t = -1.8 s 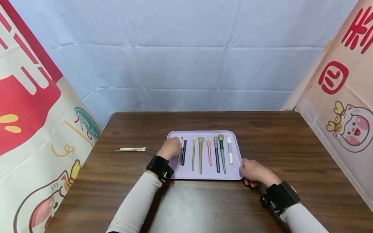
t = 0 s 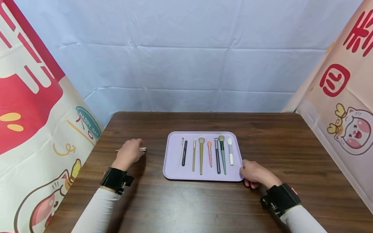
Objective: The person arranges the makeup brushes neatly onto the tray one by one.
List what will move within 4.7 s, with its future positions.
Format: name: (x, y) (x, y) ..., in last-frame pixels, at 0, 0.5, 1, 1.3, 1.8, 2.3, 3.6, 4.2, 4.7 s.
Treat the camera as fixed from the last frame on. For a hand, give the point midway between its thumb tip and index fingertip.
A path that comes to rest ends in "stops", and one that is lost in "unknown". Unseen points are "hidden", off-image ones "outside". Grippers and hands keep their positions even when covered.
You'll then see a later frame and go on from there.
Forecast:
thin olive-handled makeup brush: (141, 151) (141, 151) (141, 151) (133, 151) (133, 151) (134, 151) (136, 153) (140, 152) (147, 151)
left hand: (148, 149) (142, 152) (139, 154) (139, 154) (139, 154) (140, 153) (142, 153) (148, 149) (155, 148)

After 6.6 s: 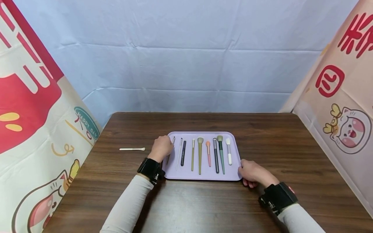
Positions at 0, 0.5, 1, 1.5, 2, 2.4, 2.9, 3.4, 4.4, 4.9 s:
left hand: (174, 146) (177, 147) (178, 148) (179, 148) (179, 147) (178, 145) (171, 140) (154, 143) (141, 148) (141, 151)

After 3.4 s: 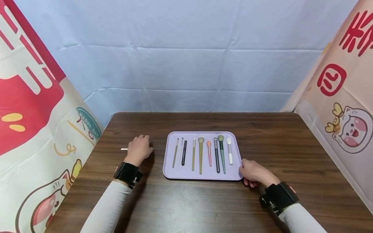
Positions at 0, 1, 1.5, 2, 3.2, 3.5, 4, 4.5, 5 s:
slim cream-white makeup brush: (127, 149) (135, 149) (134, 150) (135, 152) (141, 149) (145, 149) (152, 148) (158, 148) (164, 148)
left hand: (155, 143) (143, 148) (142, 151) (141, 152) (146, 150) (150, 149) (158, 147) (166, 145) (170, 145)

